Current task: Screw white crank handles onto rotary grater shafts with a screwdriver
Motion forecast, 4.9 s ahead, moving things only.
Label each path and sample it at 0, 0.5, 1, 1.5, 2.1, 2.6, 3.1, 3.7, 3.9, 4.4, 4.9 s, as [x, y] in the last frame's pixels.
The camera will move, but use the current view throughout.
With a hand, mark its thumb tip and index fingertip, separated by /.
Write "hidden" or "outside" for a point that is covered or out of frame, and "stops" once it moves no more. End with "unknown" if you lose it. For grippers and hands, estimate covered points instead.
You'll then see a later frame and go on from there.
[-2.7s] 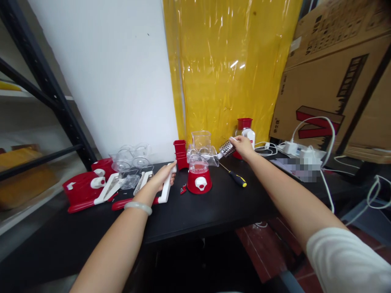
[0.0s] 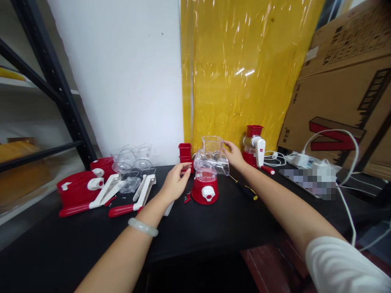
clear plastic grater housing: [211, 158] [212, 162] [212, 164] [211, 162] [209, 162] [226, 156] [235, 165] [230, 173] [229, 173] [221, 176] [220, 176]
red grater base with white knob: [205, 190] [206, 191] [206, 191] [206, 190] [207, 191] [206, 187] [207, 187] [208, 186] [205, 180] [193, 169] [188, 165]
left hand: [189, 170]/[191, 166] [200, 188]/[196, 181] [208, 185]/[197, 187] [207, 184]/[197, 184] [207, 184]/[197, 184] [206, 184]/[197, 177] [207, 183]/[199, 166] [215, 202]/[203, 166] [212, 194]/[199, 163] [204, 181]/[184, 156] [200, 176]/[178, 153]
right hand: [223, 145]/[222, 140] [203, 132]/[209, 136] [200, 142]/[208, 136] [205, 144]/[201, 137] [212, 142]/[199, 138] [235, 130]/[225, 132] [238, 143]/[234, 144] [227, 152]/[226, 149] [226, 153]/[226, 147] [217, 161]/[218, 150] [214, 162]/[215, 150]

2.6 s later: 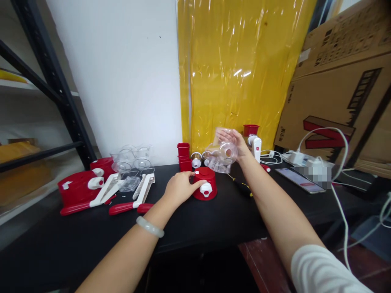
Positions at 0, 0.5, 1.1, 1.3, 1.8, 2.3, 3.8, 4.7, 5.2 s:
clear plastic grater housing: [221, 154] [229, 162] [225, 170] [224, 171] [216, 173] [215, 173] [215, 175] [212, 173] [212, 172]
red grater base with white knob: [204, 185] [205, 185] [206, 184] [203, 178] [191, 167] [186, 164] [114, 116] [94, 148] hidden
left hand: [204, 182]/[195, 175] [205, 181]/[197, 165] [213, 200]/[201, 165] [210, 191]/[197, 162] [202, 179]/[182, 155] [198, 175]/[176, 152] [138, 137]/[91, 106] [114, 154]/[83, 150] unknown
right hand: [231, 130]/[221, 132] [235, 142]/[231, 143] [224, 151]/[223, 148] [224, 152]/[223, 147] [215, 160]/[215, 149] [211, 160]/[212, 149] [206, 163]/[209, 149] [206, 164]/[212, 151] [206, 164]/[211, 153]

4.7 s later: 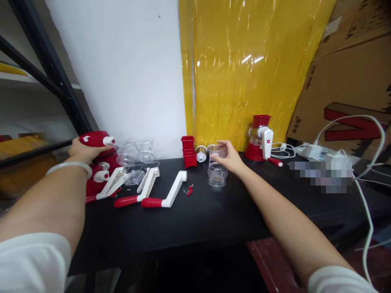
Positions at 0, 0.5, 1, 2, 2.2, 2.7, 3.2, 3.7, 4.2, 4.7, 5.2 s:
white crank handle with red grip: [173, 190] [173, 190] [173, 190] [173, 195] [175, 190] [185, 176] [187, 168] [186, 168] [189, 169] [186, 169] [186, 169]
black and yellow screwdriver: hidden hidden hidden hidden hidden hidden [235, 169] [240, 166] [235, 139] [223, 140] [220, 140]
right hand: [210, 157]/[217, 144] [210, 157]/[216, 145] [211, 158]/[217, 140] [212, 155]/[219, 138] [213, 155]/[221, 138] [213, 152]/[221, 139] [231, 176]/[239, 172] [240, 172]/[242, 171] [226, 143]/[227, 138] [219, 153]/[219, 151] [217, 152]/[219, 151]

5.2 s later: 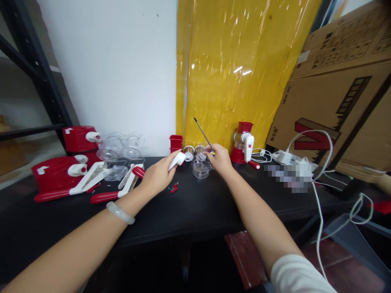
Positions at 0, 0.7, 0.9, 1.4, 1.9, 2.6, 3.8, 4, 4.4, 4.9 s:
white crank handle with red grip: [172, 164] [167, 162] [163, 164] [158, 162] [155, 162] [158, 163] stops
clear plastic grater housing: [202, 164] [205, 160] [205, 159] [207, 156] [208, 159] stops
black and yellow screwdriver: [208, 142] [203, 147] [208, 147] [196, 157] [206, 139] [202, 154] [203, 156] stops
left hand: [175, 166]/[179, 151] [172, 163]/[168, 161] [172, 160]/[166, 159] [166, 158]/[160, 154] [163, 157]/[159, 154] [165, 158]/[162, 154] stops
right hand: [204, 152]/[205, 152] [204, 155]/[200, 147] [203, 153]/[201, 150] [202, 169]/[197, 159] [208, 148]/[207, 142] [206, 160]/[206, 160] [213, 158]/[211, 153] [212, 158]/[210, 153] [211, 160]/[209, 154] [209, 163]/[210, 158]

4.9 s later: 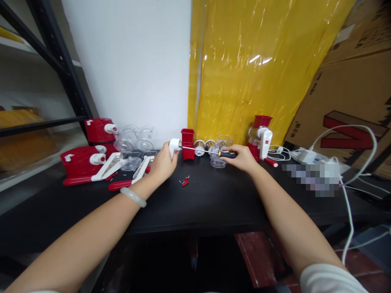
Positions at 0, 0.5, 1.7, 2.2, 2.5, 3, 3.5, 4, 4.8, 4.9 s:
left hand: [177, 153]/[173, 147] [180, 153]/[178, 147] [180, 154]/[178, 151] stops
right hand: [222, 158]/[222, 152] [250, 135]/[234, 146] [235, 142]/[240, 140] [235, 143]/[238, 143] [235, 143]/[237, 143] [239, 139]/[234, 150] [234, 142]/[237, 150] [234, 143]/[236, 147] [234, 144]/[234, 144] [233, 144]/[234, 144]

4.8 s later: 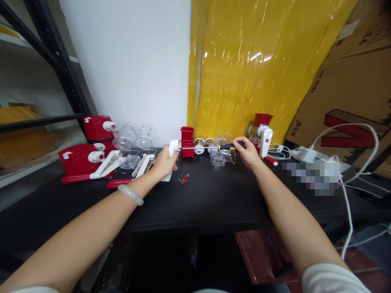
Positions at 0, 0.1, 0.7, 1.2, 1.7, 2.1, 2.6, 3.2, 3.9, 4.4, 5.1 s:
right hand: [233, 142]/[234, 143] [233, 143]/[234, 142] [232, 145]/[234, 142] [236, 138]/[233, 144] [233, 140]/[235, 150] [233, 141]/[235, 148] [232, 142]/[233, 145] [231, 143]/[234, 144] [230, 142]/[235, 151] [230, 144]/[233, 146] [236, 139]/[233, 150]

